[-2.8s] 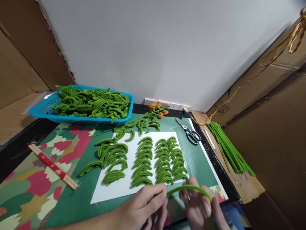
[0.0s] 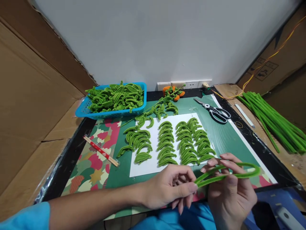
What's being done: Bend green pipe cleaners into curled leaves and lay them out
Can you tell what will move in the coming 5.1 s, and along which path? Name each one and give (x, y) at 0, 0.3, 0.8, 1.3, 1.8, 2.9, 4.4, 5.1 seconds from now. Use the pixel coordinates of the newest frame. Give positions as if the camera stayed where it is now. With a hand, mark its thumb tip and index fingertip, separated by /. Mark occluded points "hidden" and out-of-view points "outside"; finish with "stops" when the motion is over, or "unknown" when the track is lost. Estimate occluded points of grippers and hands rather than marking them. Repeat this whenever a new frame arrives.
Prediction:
left hand: (202, 185)/(192, 190) (200, 183)/(192, 189) (201, 185)/(194, 192) (203, 195)/(194, 197) (206, 203)/(199, 199) (201, 189)/(196, 188) (203, 192)/(202, 203) (202, 194)/(198, 193)
right hand: (231, 172)/(222, 164) (223, 167)/(213, 168) (221, 173)/(213, 175) (213, 167)/(209, 167) (217, 176)/(211, 173) (225, 179)/(218, 175) (216, 178)/(209, 175) (206, 178)/(202, 180)

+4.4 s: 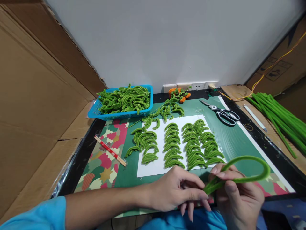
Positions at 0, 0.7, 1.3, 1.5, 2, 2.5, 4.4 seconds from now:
green pipe cleaner: (236, 176) (232, 176) (234, 174) (234, 174) (236, 176) (227, 171) (222, 185)
left hand: (212, 195)/(211, 207) (212, 197)/(207, 195) (214, 197)/(210, 208) (213, 198)/(206, 206) (212, 190)/(202, 197) (213, 185)/(200, 206) (216, 222)/(190, 219)
right hand: (226, 180)/(218, 178) (215, 181)/(211, 183) (214, 177)/(220, 171) (214, 177)/(220, 168) (211, 176)/(214, 178) (207, 172)/(210, 173) (222, 173)/(233, 152)

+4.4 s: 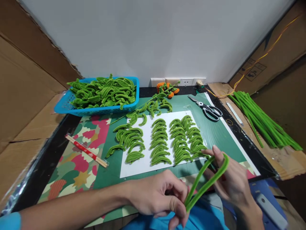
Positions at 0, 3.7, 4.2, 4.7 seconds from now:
green pipe cleaner: (206, 181) hidden hidden (194, 173)

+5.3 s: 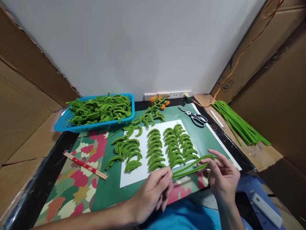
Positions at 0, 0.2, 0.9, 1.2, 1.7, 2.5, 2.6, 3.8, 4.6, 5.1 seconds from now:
green pipe cleaner: (192, 168) (192, 167) (189, 168) (192, 168) (193, 172) (196, 177) (197, 176) (192, 168) (185, 183) (187, 180)
left hand: (174, 171)/(168, 188) (173, 171)/(167, 187) (171, 169)/(166, 185) (172, 170)/(167, 186) (173, 174)/(169, 191) (176, 181)/(169, 198) (177, 181)/(168, 197) (172, 171)/(166, 185) (182, 188)/(177, 202) (182, 185)/(176, 197)
right hand: (210, 160)/(209, 151) (212, 160)/(210, 153) (209, 161)/(206, 157) (212, 164)/(210, 158) (215, 167)/(215, 163) (220, 170)/(214, 166) (219, 170)/(214, 168) (212, 163)/(207, 161) (191, 175)/(190, 174) (188, 177)/(191, 159)

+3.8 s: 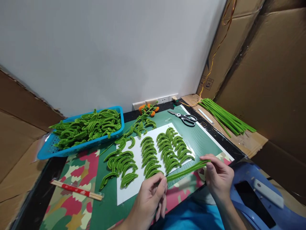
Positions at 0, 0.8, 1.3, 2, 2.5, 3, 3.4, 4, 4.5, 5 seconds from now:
green pipe cleaner: (187, 171) (183, 187) (184, 184) (180, 184) (181, 182) (179, 183) (175, 181) (173, 190) (169, 214) (170, 211)
left hand: (168, 178)/(165, 194) (180, 192)/(178, 209) (179, 190)/(177, 203) (178, 190)/(178, 202) (175, 182)/(177, 204) (176, 186)/(179, 191) (172, 182)/(178, 178) (169, 180)/(176, 186) (177, 192)/(169, 212) (175, 188)/(168, 206)
right hand: (205, 161)/(201, 160) (187, 178)/(186, 177) (184, 181)/(185, 161) (181, 179)/(182, 173) (187, 170)/(183, 170) (188, 172)/(183, 172) (184, 182)/(182, 178) (176, 196)/(174, 194) (170, 172)/(172, 179) (218, 132)/(220, 124)

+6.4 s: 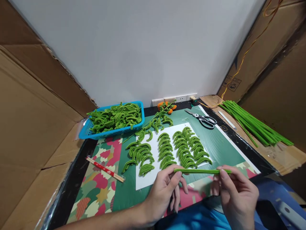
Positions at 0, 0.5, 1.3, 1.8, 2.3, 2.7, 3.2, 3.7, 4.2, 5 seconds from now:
green pipe cleaner: (202, 171) (196, 176) (198, 183) (195, 183) (196, 181) (194, 179) (195, 182) (192, 186) (191, 190) (194, 186)
left hand: (182, 170)/(187, 174) (181, 172)/(189, 171) (189, 177)/(189, 181) (189, 177)/(187, 182) (186, 172)/(186, 180) (187, 176)/(187, 179) (190, 178)/(188, 186) (193, 183)/(189, 193) (195, 195)/(189, 199) (194, 185)/(189, 186)
right hand: (220, 171)/(218, 169) (214, 178)/(213, 176) (213, 186)/(213, 187) (214, 186)/(209, 190) (217, 184)/(208, 187) (201, 182)/(200, 186) (199, 187)/(194, 192) (197, 190)/(199, 204) (198, 188)/(195, 202) (204, 189)/(197, 184)

